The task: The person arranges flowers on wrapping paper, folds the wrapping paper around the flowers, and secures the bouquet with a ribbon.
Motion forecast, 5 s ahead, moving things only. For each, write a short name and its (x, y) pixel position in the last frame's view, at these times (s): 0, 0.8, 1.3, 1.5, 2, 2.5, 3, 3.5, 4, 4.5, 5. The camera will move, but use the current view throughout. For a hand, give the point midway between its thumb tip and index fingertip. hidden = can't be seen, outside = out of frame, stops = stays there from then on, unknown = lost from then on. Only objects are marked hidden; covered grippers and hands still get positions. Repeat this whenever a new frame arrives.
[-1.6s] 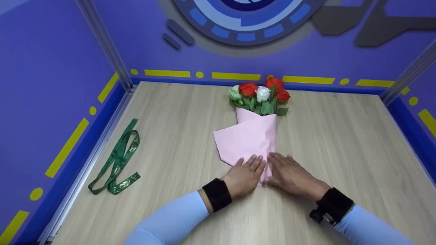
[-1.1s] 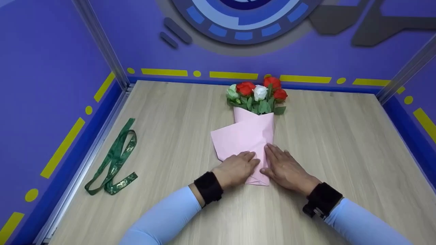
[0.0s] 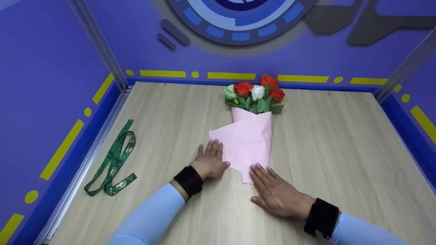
left hand: (228, 156) (214, 148) (242, 153) (244, 155) (235, 168) (258, 169) (263, 168) (263, 168) unknown
right hand: (253, 187) (254, 186) (251, 183) (252, 178) (266, 173) (264, 179) (266, 172) (270, 154) (274, 142) (276, 133) (278, 133)

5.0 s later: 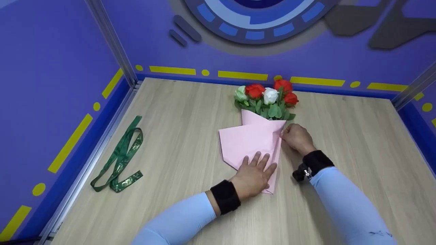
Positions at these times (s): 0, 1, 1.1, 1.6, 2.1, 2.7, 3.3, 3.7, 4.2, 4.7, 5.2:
right hand: (286, 138) (287, 132) (287, 132) (289, 130) (290, 132) (292, 133) (288, 138) (291, 130) (287, 146) (274, 185) (278, 169)

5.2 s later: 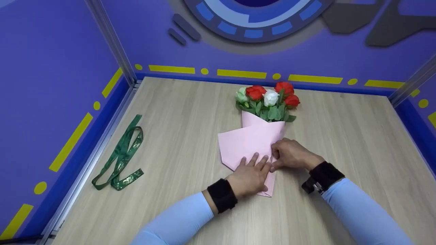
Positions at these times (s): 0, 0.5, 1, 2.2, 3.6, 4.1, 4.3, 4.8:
right hand: (277, 166) (278, 162) (277, 163) (281, 131) (268, 178) (265, 181) unknown

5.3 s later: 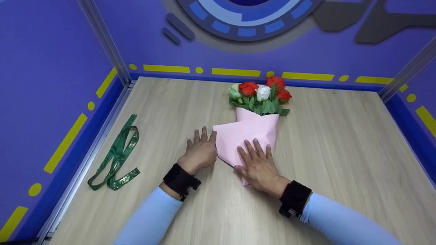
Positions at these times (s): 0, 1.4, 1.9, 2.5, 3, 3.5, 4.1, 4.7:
rose bouquet in pink wrapping paper: (256, 131) (303, 130) (323, 130) stops
left hand: (217, 143) (226, 148) unknown
right hand: (242, 159) (291, 161) (310, 159) (309, 155) (304, 160) (302, 162) (296, 154) (303, 146)

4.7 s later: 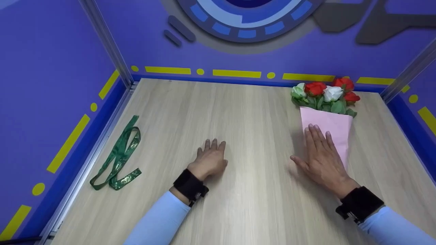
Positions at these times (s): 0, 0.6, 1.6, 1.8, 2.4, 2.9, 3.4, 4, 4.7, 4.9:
right hand: (303, 147) (333, 145) (321, 149) (324, 144) (327, 138) (317, 145) (312, 152) (323, 147) (346, 152) (346, 152)

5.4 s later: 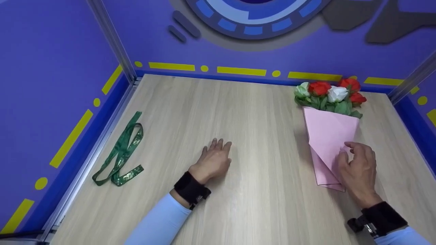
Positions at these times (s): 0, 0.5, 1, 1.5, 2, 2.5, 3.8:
green ribbon: (123, 153) (123, 153) (123, 154) (165, 157) (205, 161) (222, 165) (261, 162)
left hand: (232, 153) (172, 140) (145, 147) (199, 151) (244, 163) (220, 162) (185, 153)
right hand: (347, 151) (329, 150) (324, 153) (295, 160) (249, 175) (262, 176) (297, 173)

